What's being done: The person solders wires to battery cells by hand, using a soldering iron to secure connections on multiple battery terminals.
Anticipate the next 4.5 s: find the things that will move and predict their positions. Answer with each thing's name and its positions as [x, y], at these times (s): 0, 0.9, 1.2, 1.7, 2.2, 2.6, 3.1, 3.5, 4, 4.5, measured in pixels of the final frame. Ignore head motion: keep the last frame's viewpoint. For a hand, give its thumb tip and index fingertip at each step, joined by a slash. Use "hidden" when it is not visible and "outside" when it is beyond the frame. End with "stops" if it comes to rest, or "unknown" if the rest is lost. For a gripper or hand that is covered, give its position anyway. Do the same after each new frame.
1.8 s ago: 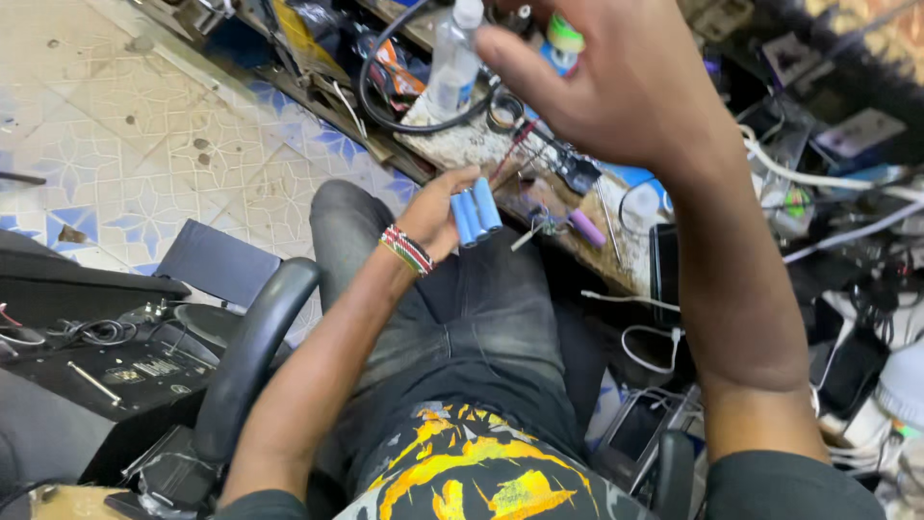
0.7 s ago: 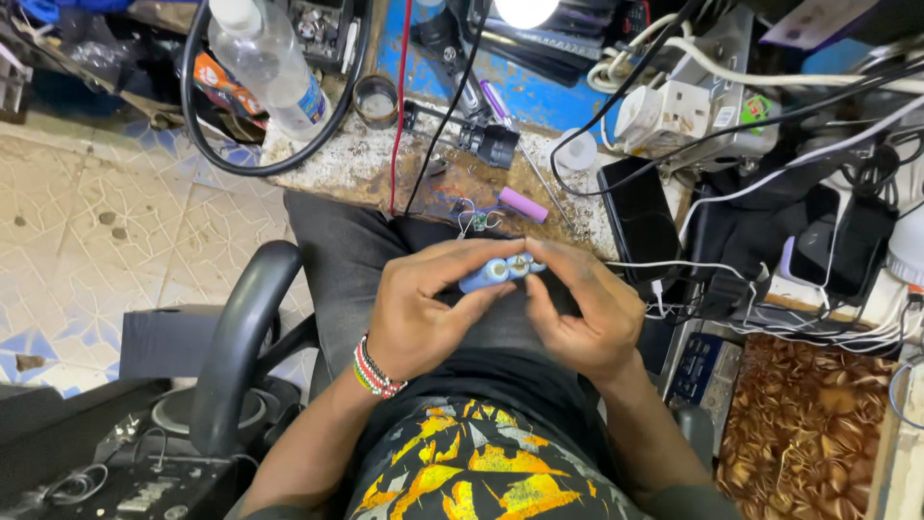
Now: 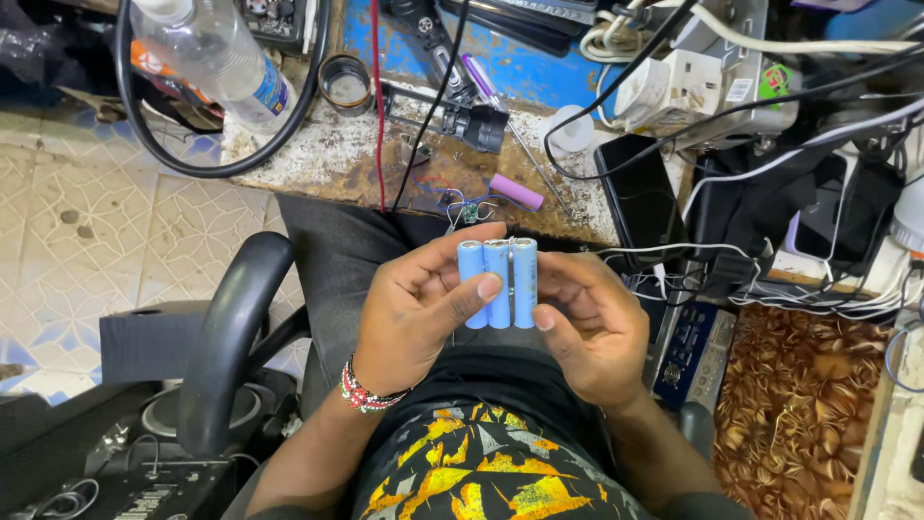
blue battery pack: [498, 283] [541, 300] [541, 309] [521, 281] [511, 284] [527, 293] [546, 318] [526, 315] [525, 314] [502, 295]
left hand: [504, 291]/[503, 237] [522, 321]/[534, 287] [525, 324]/[533, 295] [507, 276]/[505, 294] [504, 262]/[504, 309] [522, 311]/[526, 272] [528, 329]/[539, 299] [531, 336]/[540, 298] [527, 329]/[538, 302] [502, 288]/[511, 262]
right hand: [538, 314]/[539, 261] [541, 317]/[544, 290] [540, 324]/[551, 293] [538, 290]/[519, 278] [532, 286]/[496, 283] [525, 312]/[544, 280] [522, 325]/[545, 298] [523, 335]/[535, 299] [526, 333]/[537, 304] [542, 317]/[528, 284]

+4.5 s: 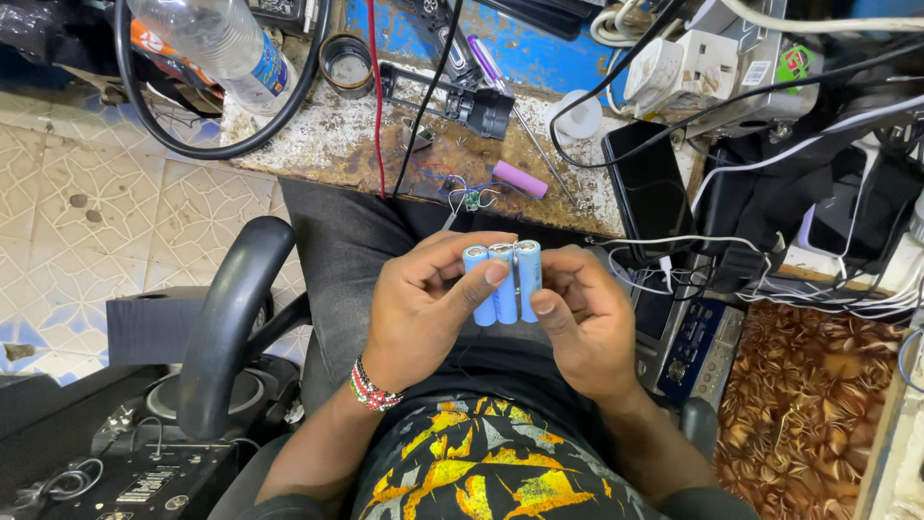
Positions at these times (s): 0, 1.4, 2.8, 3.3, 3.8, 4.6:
blue battery pack: [502, 283] [503, 288] [405, 323] [415, 340] [414, 338] [415, 332]
soldering iron: hidden hidden hidden [694, 407] [626, 403] [636, 370]
left hand: [502, 276]/[512, 250] [518, 281]/[525, 254] [479, 342]/[453, 330] [464, 324]/[478, 305] [477, 325]/[480, 296] [475, 317]/[479, 278]
right hand: [543, 306]/[530, 273] [532, 295]/[515, 286] unknown

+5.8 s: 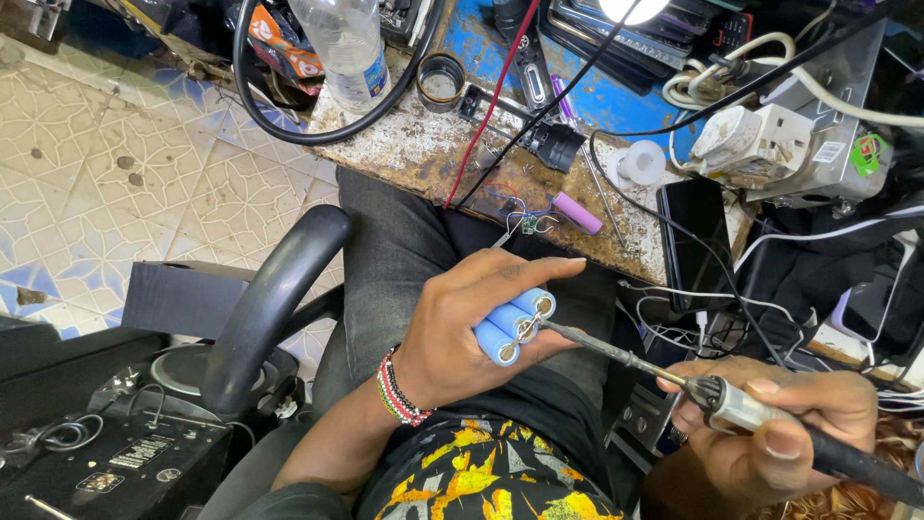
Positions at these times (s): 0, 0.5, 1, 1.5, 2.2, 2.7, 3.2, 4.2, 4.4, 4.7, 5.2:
soldering iron: [719, 399] [718, 398] [717, 397] [715, 387] [717, 389] [714, 385] [733, 381] [716, 389] [715, 388] [708, 397] [706, 402]
left hand: [577, 353]/[575, 273] [573, 339]/[572, 269] [581, 355]/[582, 282] [570, 340]/[583, 283] [577, 355]/[573, 273] [577, 372]/[568, 258] [532, 332]/[568, 255] [529, 336]/[565, 255] stops
right hand: [782, 432]/[769, 393] [779, 431]/[767, 400] [780, 433]/[769, 397] [795, 417]/[763, 389] [782, 417]/[768, 386] [779, 410]/[765, 386] [801, 408]/[784, 386] [790, 418]/[764, 392] [782, 423]/[761, 391] [775, 434]/[752, 402] [769, 444]/[761, 407]

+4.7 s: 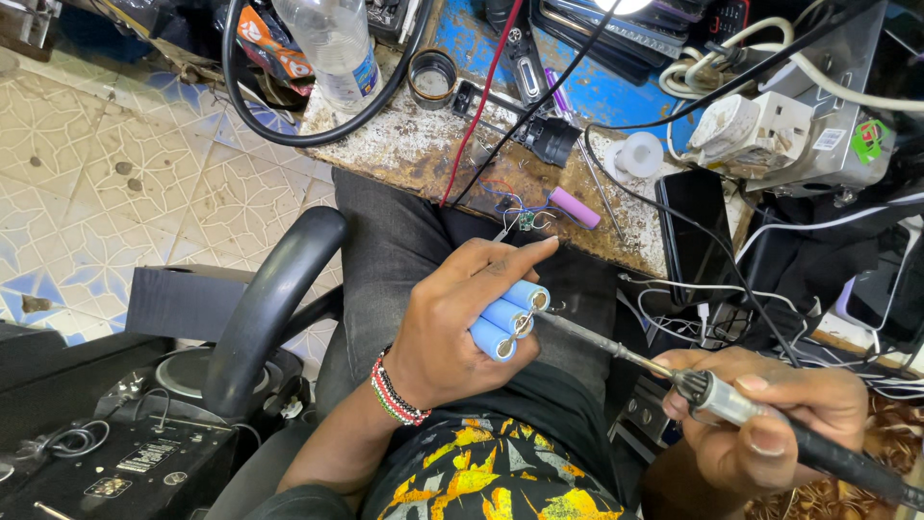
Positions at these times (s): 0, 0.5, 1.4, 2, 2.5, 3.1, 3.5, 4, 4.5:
blue battery pack: [508, 319] [509, 319] [507, 320] [508, 320] [507, 315] [499, 319] [501, 319] [510, 330] [507, 294]
soldering iron: [706, 393] [704, 398] [707, 393] [704, 398] [711, 408] outside outside hidden hidden
left hand: [525, 336]/[553, 251] [525, 334]/[551, 255] [522, 339]/[558, 262] [523, 341]/[559, 263] [518, 337]/[546, 231] [523, 327]/[503, 285] [528, 325]/[510, 288] [538, 339]/[519, 311] [546, 326]/[527, 286]
right hand: [773, 430]/[750, 396] [768, 440]/[760, 402] [772, 438]/[753, 393] [769, 445]/[762, 403] [766, 450]/[774, 416] outside outside unknown

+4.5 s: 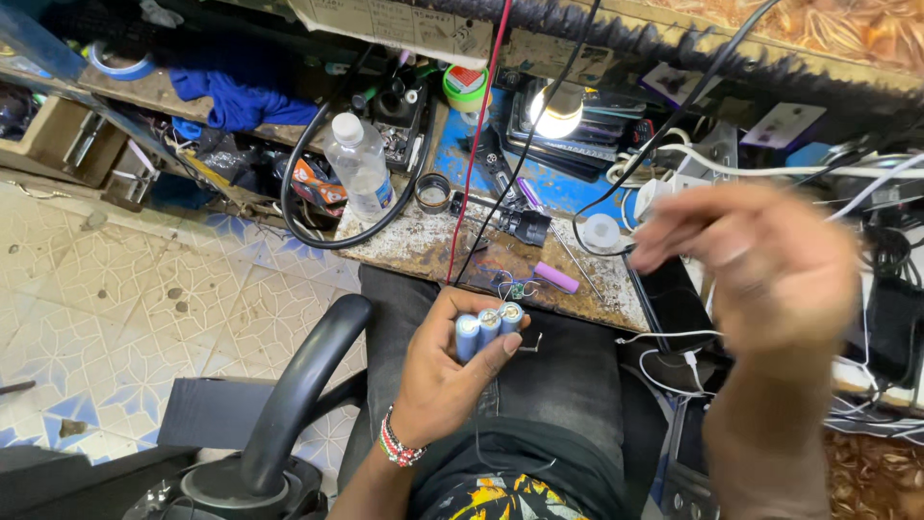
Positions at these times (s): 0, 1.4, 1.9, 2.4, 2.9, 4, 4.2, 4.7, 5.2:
blue battery pack: [488, 328] [518, 317] [525, 317] [537, 336] [540, 337] [531, 321] [535, 327] [524, 342] [530, 359]
left hand: [519, 349]/[503, 321] [530, 338]/[517, 317] [528, 338]/[535, 308] [531, 347]/[538, 323] [532, 349]/[541, 324] [532, 342]/[533, 313] [535, 343]/[536, 318] [532, 353]/[536, 325] [541, 346]/[527, 369]
right hand: [739, 232]/[681, 196] [536, 344]/[536, 318] [544, 342]/[542, 314] [549, 352]/[557, 327] [552, 355]/[556, 320] [543, 345]/[552, 312] [544, 348]/[553, 322] [532, 378]/[546, 337] [531, 371]/[541, 363]

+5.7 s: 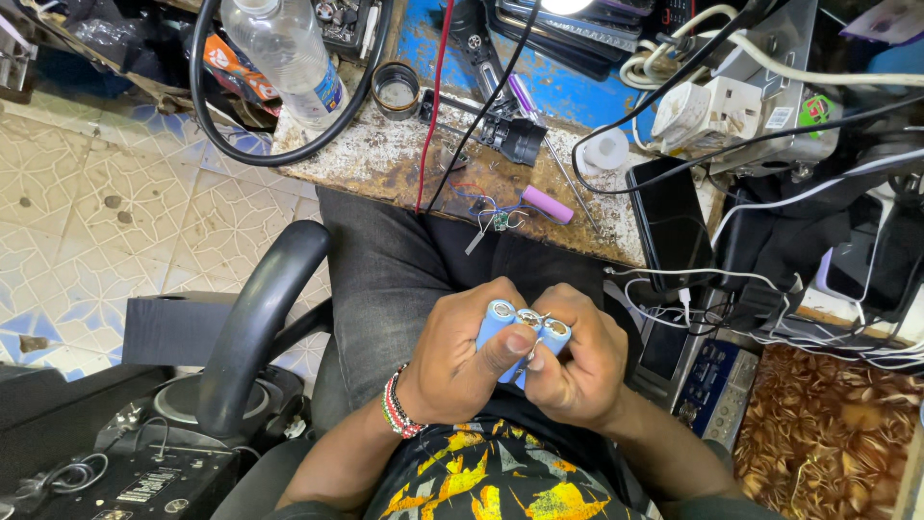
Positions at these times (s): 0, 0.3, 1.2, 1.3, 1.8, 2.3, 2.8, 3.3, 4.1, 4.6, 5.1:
blue battery pack: [521, 338] [520, 339] [517, 327] [518, 329] [507, 308] [506, 319] [487, 324] [479, 307] [468, 281] [438, 295] [438, 343]
single blue battery cell: hidden hidden hidden hidden hidden hidden [515, 340] [525, 320] [551, 271] [562, 321] [556, 390]
left hand: [530, 330]/[520, 349] [525, 326]/[517, 351] [538, 357]/[520, 325] [539, 357]/[520, 325] [516, 325]/[509, 308] [501, 311]/[499, 317] [450, 276]/[499, 325] [452, 264]/[497, 315] [468, 257]/[494, 286] [446, 297]/[467, 286] [447, 411]/[455, 337]
right hand: [530, 348]/[534, 338] [535, 344]/[531, 337] [521, 360]/[535, 317] [521, 361]/[538, 319] [511, 345]/[534, 301] [524, 343]/[522, 319] [520, 342]/[513, 333] [534, 314]/[519, 313] [576, 252]/[532, 269] [517, 346]/[520, 320] [489, 380]/[504, 367]

